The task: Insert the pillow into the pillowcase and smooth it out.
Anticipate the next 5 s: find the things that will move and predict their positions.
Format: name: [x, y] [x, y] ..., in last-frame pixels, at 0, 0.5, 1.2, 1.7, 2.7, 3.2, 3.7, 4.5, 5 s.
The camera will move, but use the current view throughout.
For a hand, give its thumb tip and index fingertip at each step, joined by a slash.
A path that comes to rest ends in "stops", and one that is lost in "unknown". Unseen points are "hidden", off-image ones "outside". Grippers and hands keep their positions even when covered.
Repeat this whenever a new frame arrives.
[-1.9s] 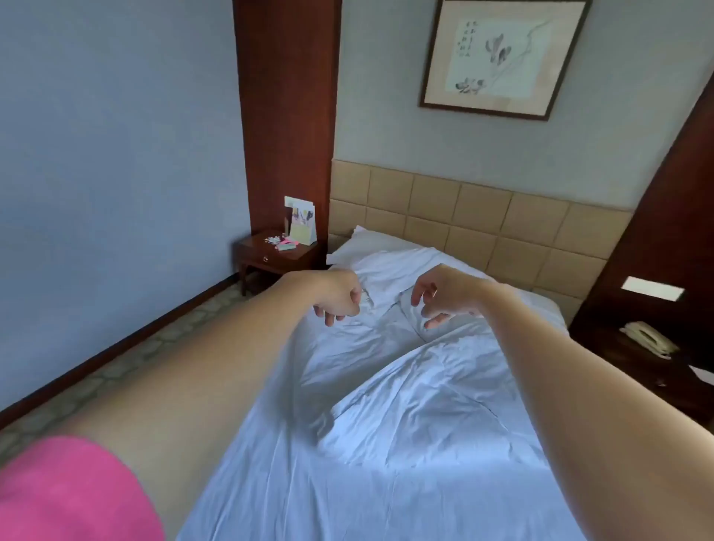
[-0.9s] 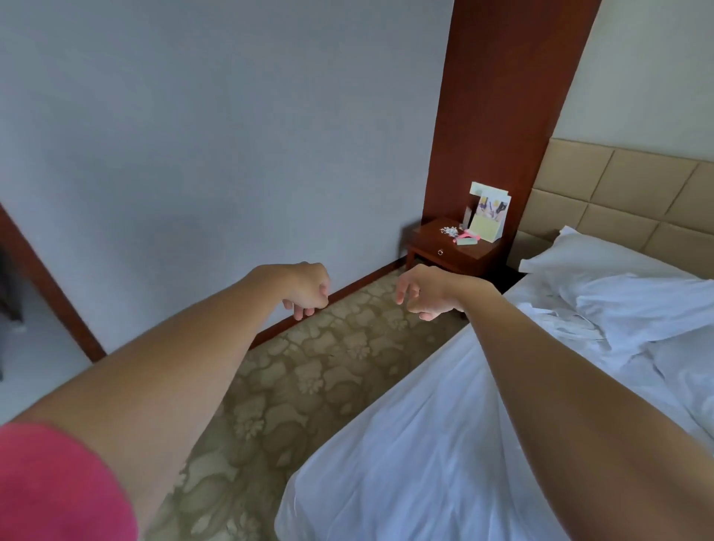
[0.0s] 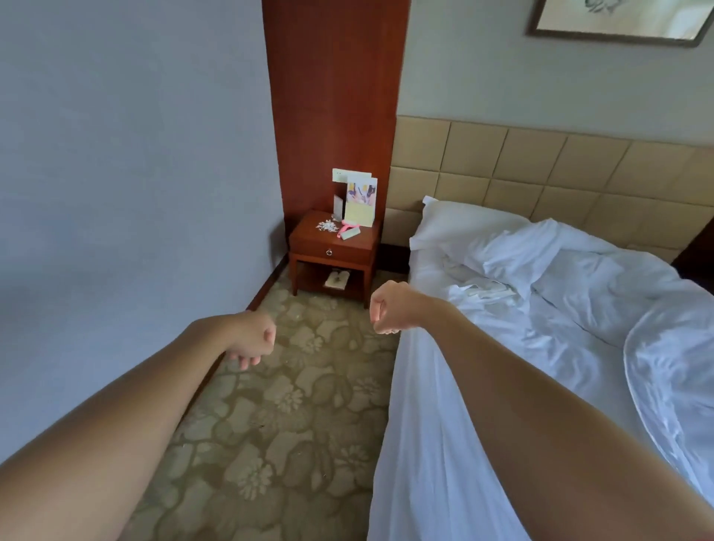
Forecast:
white duvet: [597, 323] [597, 323] [597, 323] [597, 323] [597, 323] [576, 294] [558, 269] [556, 236] [548, 225]
left hand: [262, 343]/[266, 354] [316, 285]/[313, 294] [347, 207]/[345, 214] [395, 185]/[393, 188] [453, 184]/[452, 189] [484, 218]/[487, 220] [497, 207]/[488, 213] [496, 182]/[495, 186] [495, 180]/[495, 183]
right hand: [383, 327]/[379, 326] [415, 284]/[415, 281] [404, 211]/[403, 215] [442, 194]/[433, 198] [492, 210]/[486, 211] [486, 228]/[502, 244] [480, 204]/[480, 204] [508, 185]/[504, 189] [496, 174]/[497, 186]

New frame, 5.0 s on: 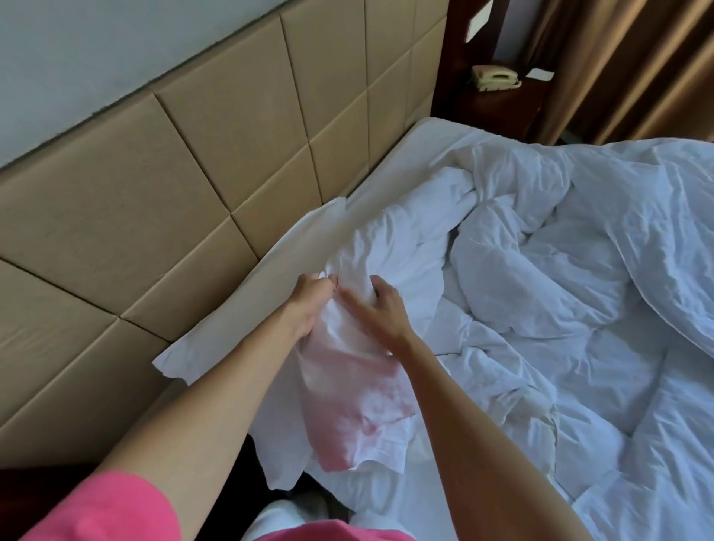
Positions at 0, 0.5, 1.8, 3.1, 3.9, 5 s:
white duvet: [547, 301] [502, 312] [401, 301] [387, 256] [369, 241] [277, 281]
left hand: [333, 283]/[341, 290] [257, 275]/[256, 291] [183, 338]/[188, 337] [335, 252]/[328, 277] [294, 258]/[282, 233] [250, 252]/[237, 255]
right hand: [338, 287]/[360, 297] [246, 301]/[260, 306] [251, 315]/[245, 319] [328, 282]/[335, 278] [305, 270]/[321, 245] [241, 295]/[260, 271]

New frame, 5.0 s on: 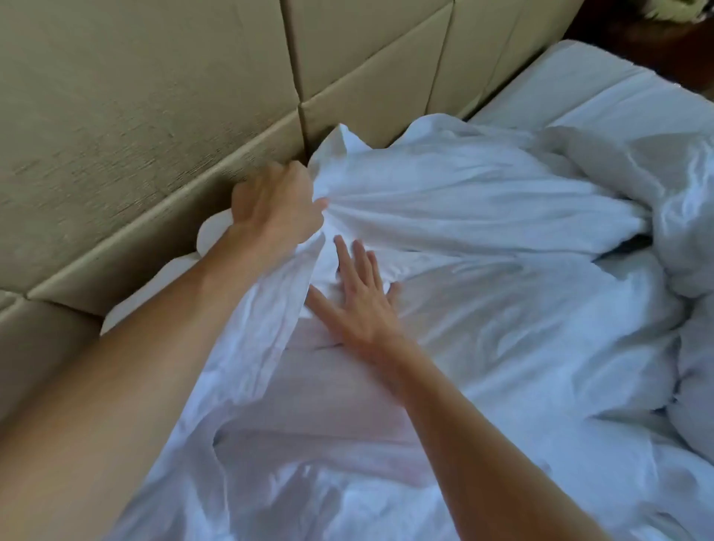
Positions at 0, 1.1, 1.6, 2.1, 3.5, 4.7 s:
white duvet: [535, 335] outside hidden outside outside outside
left hand: [322, 196]/[296, 197] [85, 492]/[58, 503] [20, 469]/outside [149, 499]/[125, 475] outside outside
right hand: [302, 286]/[334, 236] [236, 464]/[260, 422] outside outside/[294, 539] outside outside

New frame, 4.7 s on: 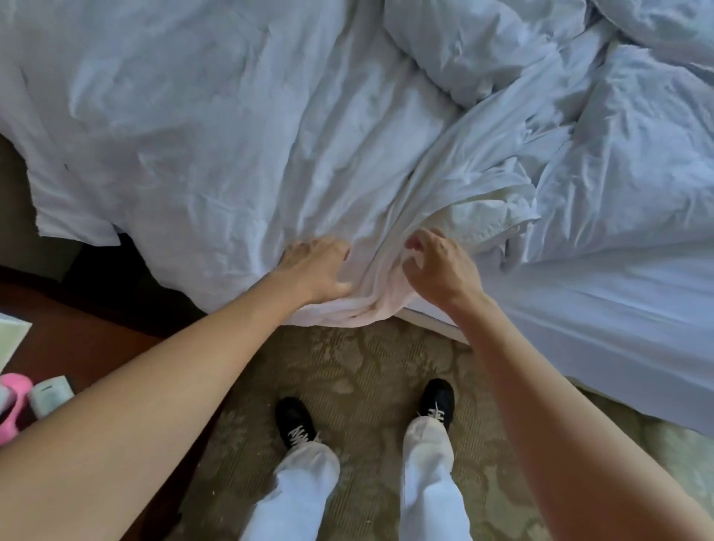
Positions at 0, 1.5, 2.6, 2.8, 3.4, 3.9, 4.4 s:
white duvet: [413, 123] [681, 175] outside outside outside outside outside
left hand: [355, 284]/[342, 260] [656, 353]/[646, 371] outside outside outside outside outside
right hand: [411, 254]/[409, 243] outside outside outside outside outside outside

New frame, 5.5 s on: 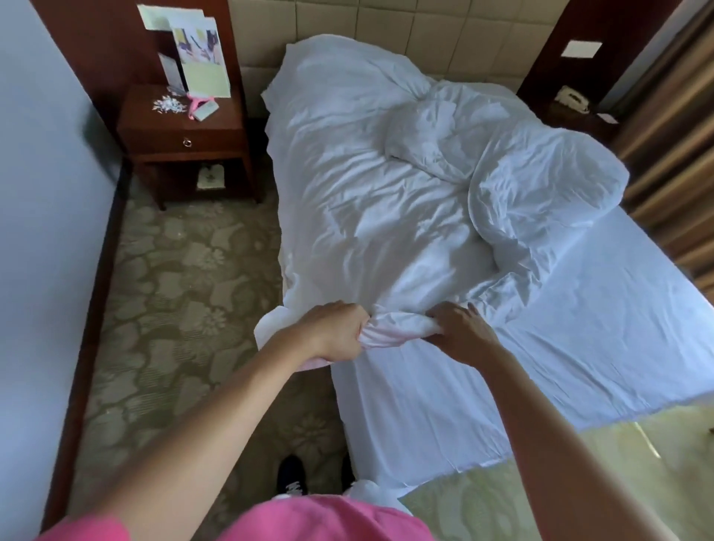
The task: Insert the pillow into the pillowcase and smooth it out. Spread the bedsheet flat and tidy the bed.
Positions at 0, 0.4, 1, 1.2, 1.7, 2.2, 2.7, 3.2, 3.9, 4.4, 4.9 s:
white duvet: [430, 201] [486, 221] [528, 272] [513, 292] [435, 221] [435, 221] [435, 221] [435, 221] [444, 221] [445, 236] [464, 229]
left hand: [350, 337]/[347, 337] [376, 395]/[384, 399] [373, 458]/[382, 463] [353, 483]/[368, 496] outside [454, 515]/[462, 517] [543, 459]/[543, 460] [537, 367]/[537, 368] [509, 325]/[480, 313] [537, 334]/[531, 333] [582, 340]/[588, 342]
right hand: [422, 337]/[428, 319] [460, 380]/[469, 372] [467, 420]/[514, 426] [465, 458]/[499, 465] [528, 500]/[543, 527] [606, 496]/[635, 508] [690, 450]/[709, 458] [658, 366]/[668, 367] [548, 313]/[536, 308] [529, 300]/[526, 310] [596, 304]/[597, 308]

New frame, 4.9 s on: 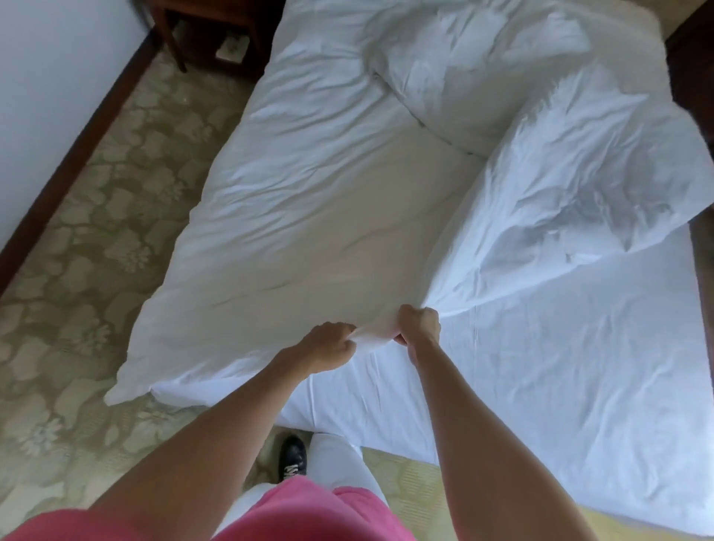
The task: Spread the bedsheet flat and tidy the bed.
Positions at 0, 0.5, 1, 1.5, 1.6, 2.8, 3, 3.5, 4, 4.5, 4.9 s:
white duvet: [424, 184] [407, 192] [410, 191] [414, 189] [415, 190] [418, 194] [424, 220] [439, 222] [451, 253] [462, 254] [478, 247]
left hand: [342, 343]/[343, 348] [346, 447]/[352, 444] [339, 472]/[355, 451] [522, 383]/[499, 363] [543, 388]/[540, 368] outside outside outside outside outside outside
right hand: [408, 313]/[402, 319] [429, 453]/[420, 443] [433, 461]/[423, 463] [480, 466]/[462, 468] [535, 442]/[516, 429] outside outside outside outside outside outside

